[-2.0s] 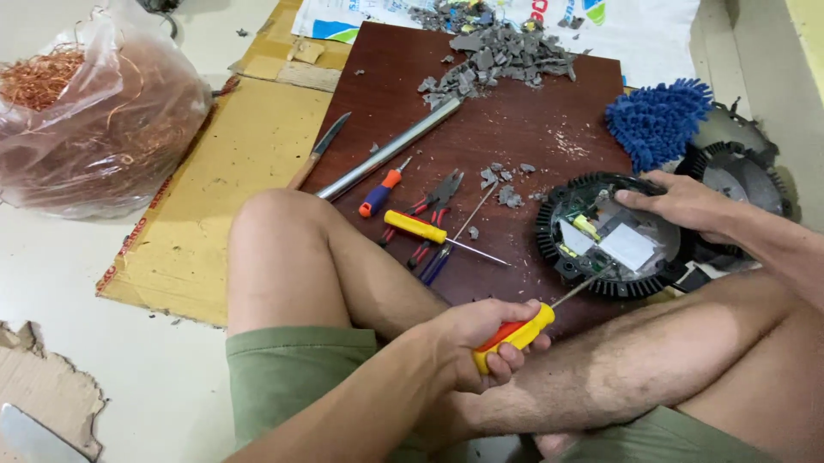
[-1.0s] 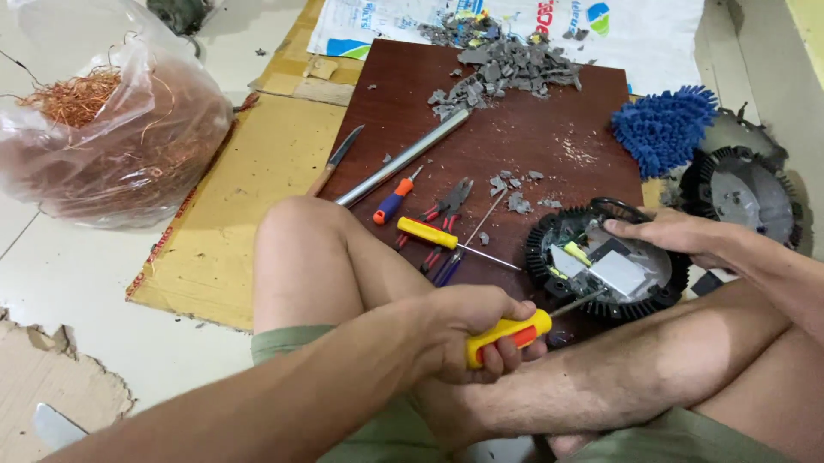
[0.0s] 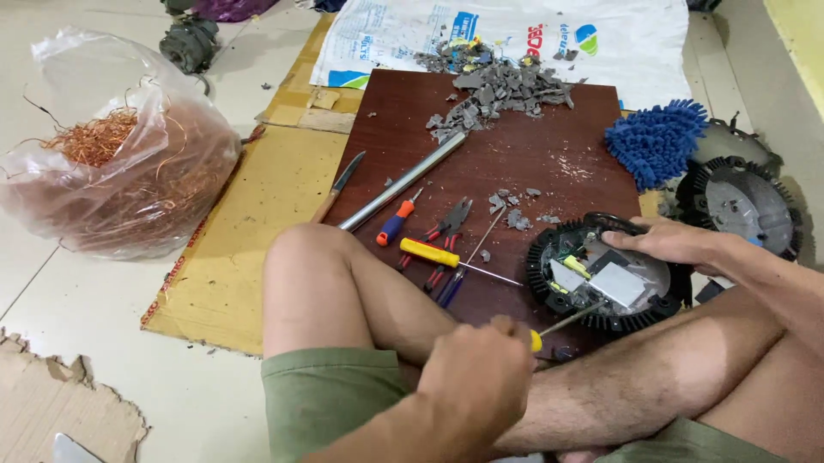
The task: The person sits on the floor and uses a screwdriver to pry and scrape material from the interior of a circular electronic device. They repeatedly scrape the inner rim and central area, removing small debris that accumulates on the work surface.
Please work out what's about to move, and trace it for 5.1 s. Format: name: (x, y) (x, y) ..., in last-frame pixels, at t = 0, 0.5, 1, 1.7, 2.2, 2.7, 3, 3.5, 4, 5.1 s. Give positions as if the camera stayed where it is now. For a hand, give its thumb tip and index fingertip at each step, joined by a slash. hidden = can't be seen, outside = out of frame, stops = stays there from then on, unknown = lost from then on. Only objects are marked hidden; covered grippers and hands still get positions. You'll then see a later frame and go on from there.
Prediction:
round black finned device with circuit board: (606, 273) (610, 266) (577, 246) (572, 249) (572, 250) (575, 245) (576, 242) (574, 241) (572, 250) (571, 264)
large yellow and red screwdriver: (533, 340) (544, 341) (543, 305) (544, 332) (521, 323) (411, 201) (395, 213) stops
long screwdriver with dark blue handle: (463, 269) (463, 269) (463, 269) (463, 269) (463, 269) (463, 269) (473, 258) (466, 264) (546, 294) (552, 275)
left hand: (524, 361)/(517, 353) (547, 362)/(528, 355) (536, 332)/(522, 323) (535, 349)/(524, 339) (507, 338)/(514, 317) (398, 224)/(404, 202) (462, 272)/(458, 268) (462, 272)/(455, 270) (528, 303)/(533, 295) (525, 283)/(553, 280)
right hand: (601, 234)/(599, 244) (682, 235)/(726, 240) (621, 247)/(620, 268) (621, 246)/(598, 259) (621, 248)/(601, 260) (625, 234)/(626, 258) (633, 224)/(636, 254) (641, 190)/(650, 223) (633, 205)/(632, 227) (627, 209)/(615, 235)

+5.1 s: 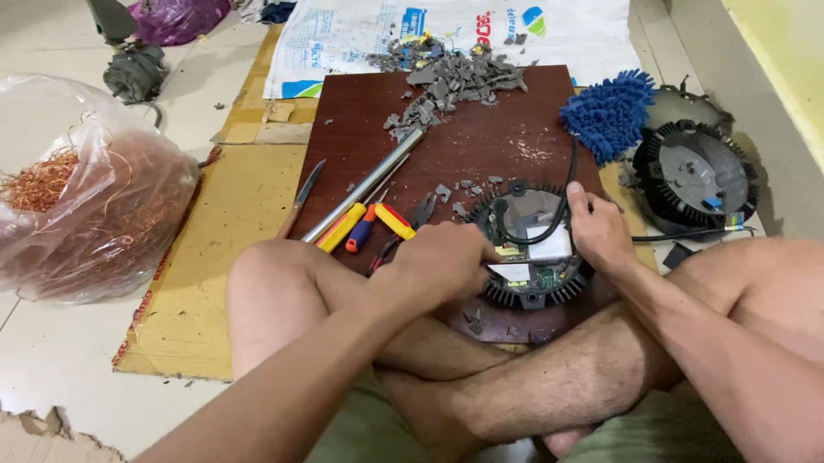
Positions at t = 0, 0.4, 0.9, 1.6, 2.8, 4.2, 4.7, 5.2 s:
long screwdriver with dark blue handle: (487, 262) (506, 300) (498, 301) (488, 301) (483, 280) (423, 326) (379, 288) (382, 225)
left hand: (475, 272)/(504, 264) (503, 324)/(501, 302) (533, 263)/(528, 265) (476, 336)/(491, 307) (466, 310)/(486, 291) (435, 332)/(441, 312) (394, 303)/(395, 288) (390, 259)/(386, 236)
right hand: (573, 183)/(570, 210) (573, 184)/(579, 200) (572, 182)/(574, 195) (576, 183)/(571, 207) (571, 183)/(565, 203) (580, 204)/(558, 216) (577, 174)/(599, 204) (417, 198)/(431, 204)

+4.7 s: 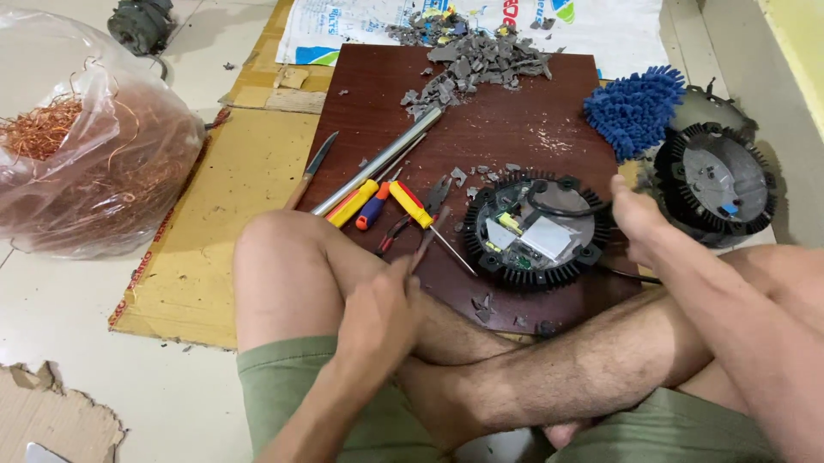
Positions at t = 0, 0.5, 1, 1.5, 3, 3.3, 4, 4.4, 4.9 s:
long screwdriver with dark blue handle: (412, 266) (406, 204) (391, 211) (407, 222) hidden (497, 302) (546, 281) (561, 283) (583, 295)
left hand: (411, 284)/(412, 269) (404, 240)/(402, 216) (397, 240)/(410, 223) (424, 260)/(421, 263) (462, 231)/(451, 229) (510, 312)/(513, 289) (539, 322)/(545, 280) (554, 337)/(552, 286) (601, 333)/(580, 293)
right hand: (609, 170)/(624, 204) (445, 179)/(458, 186) (433, 226)/(434, 226) (523, 216)/(533, 197) (586, 192)/(583, 204) (590, 178)/(579, 189) (581, 177)/(568, 193) (603, 186)/(582, 195) (612, 188)/(601, 201)

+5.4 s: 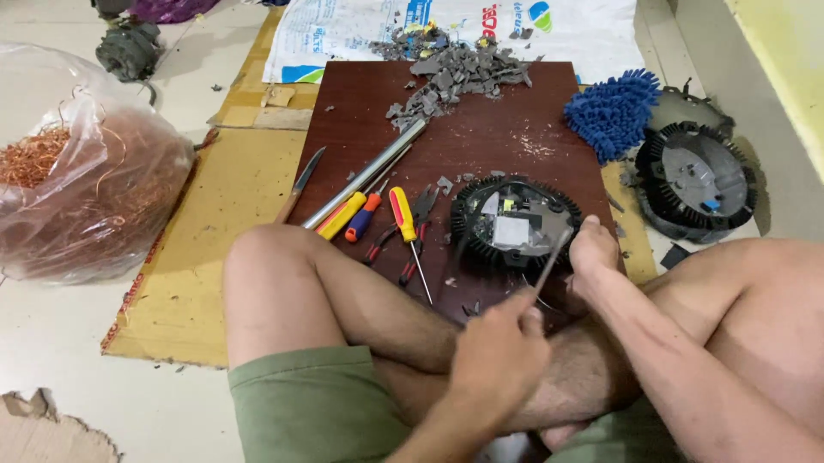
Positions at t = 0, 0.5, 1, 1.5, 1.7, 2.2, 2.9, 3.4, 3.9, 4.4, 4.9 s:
round black finned device with circuit board: (516, 224) (505, 227) (505, 225) (500, 237) (497, 231) (530, 215) (539, 215) (534, 211) (531, 208) (532, 207) (524, 207)
long screwdriver with dark blue handle: (534, 292) (489, 264) (495, 283) (500, 301) (506, 295) (511, 275) (510, 268) (508, 263) (514, 281) (502, 253) (469, 266)
left hand: (532, 317)/(537, 297) (471, 290)/(480, 287) (508, 280)/(506, 288) (489, 350)/(498, 299) (503, 331)/(508, 299) (512, 308)/(511, 280) (512, 229)/(511, 233) (495, 301)/(507, 276) (510, 287)/(516, 272) (502, 271)/(505, 251) (468, 292)/(470, 267)
right hand: (598, 221)/(579, 233) (543, 186)/(553, 182) (545, 184)/(542, 183) (548, 186)/(543, 183) (555, 185)/(548, 183) (595, 206)/(601, 212) (585, 195)/(604, 199) (586, 194)/(597, 196) (583, 186)/(598, 188) (568, 192)/(603, 184) (535, 183)/(533, 188)

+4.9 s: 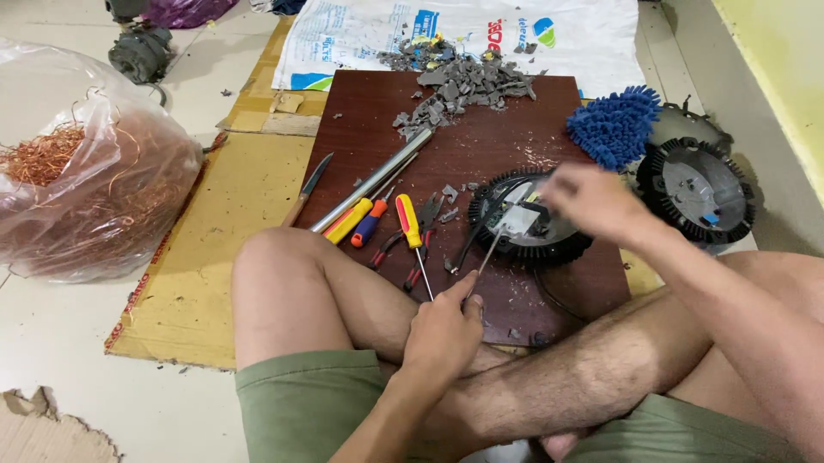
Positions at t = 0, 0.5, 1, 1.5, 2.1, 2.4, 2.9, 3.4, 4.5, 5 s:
round black finned device with circuit board: (532, 217) (540, 219) (520, 229) (530, 221) (532, 223) (530, 224) (537, 219) (535, 219) (535, 221) (530, 226)
long screwdriver with dark blue handle: (478, 274) (486, 256) (486, 284) (505, 309) (485, 288) (496, 281) (517, 294) hidden (501, 290) (496, 281)
left hand: (476, 299)/(478, 275) (475, 266)/(490, 267) (474, 299)/(479, 297) (501, 351)/(504, 312) (475, 298)/(488, 290) (489, 290)/(500, 287) (509, 326)/(514, 319) (525, 295)/(516, 283) (489, 303)/(503, 296) (479, 294)/(488, 297)
right hand: (543, 194)/(541, 199) (570, 203)/(596, 212) (541, 204)/(567, 185) (555, 198)/(578, 185) (558, 202)/(586, 193) (554, 204)/(588, 191) (564, 197)/(592, 185) (561, 196)/(587, 184) (560, 201)/(591, 191) (552, 200)/(585, 187)

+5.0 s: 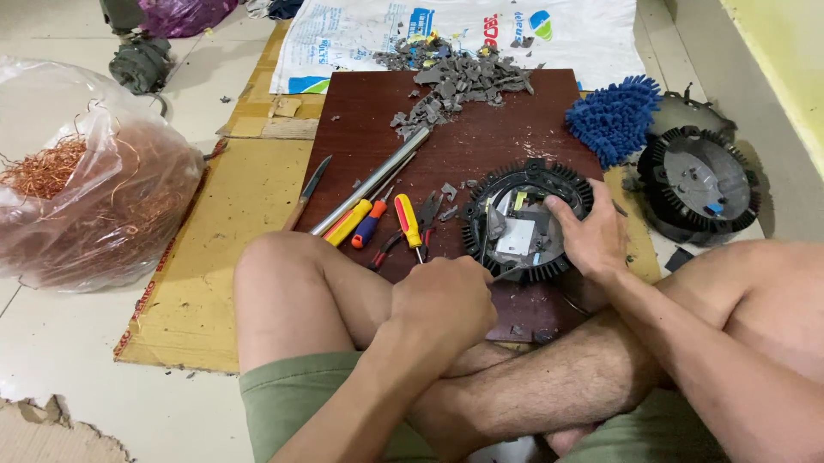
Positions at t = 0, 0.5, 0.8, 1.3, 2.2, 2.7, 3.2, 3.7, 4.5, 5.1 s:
round black finned device with circuit board: (528, 223) (515, 236) (516, 234) (512, 243) (512, 245) (512, 243) (511, 244) (510, 242) (514, 253) (512, 261)
long screwdriver with dark blue handle: (493, 279) (482, 289) (478, 288) (477, 288) (494, 309) (502, 315) (480, 326) (473, 332) (491, 310) (495, 313)
left hand: (476, 293)/(486, 296) (464, 300)/(476, 304) (460, 302)/(474, 304) (455, 300)/(470, 298) (466, 340)/(494, 305) (494, 345)/(502, 315) (478, 337)/(489, 317) (470, 345)/(481, 321) (471, 350)/(493, 313) (494, 341)/(485, 329)
right hand: (549, 196)/(582, 181) (526, 203)/(549, 181) (527, 200)/(550, 179) (542, 187)/(546, 188) (541, 187)/(543, 190) (533, 182)/(539, 186) (540, 200)/(561, 190) (536, 267)/(546, 266) (554, 203)/(570, 212) (560, 220)/(572, 224)

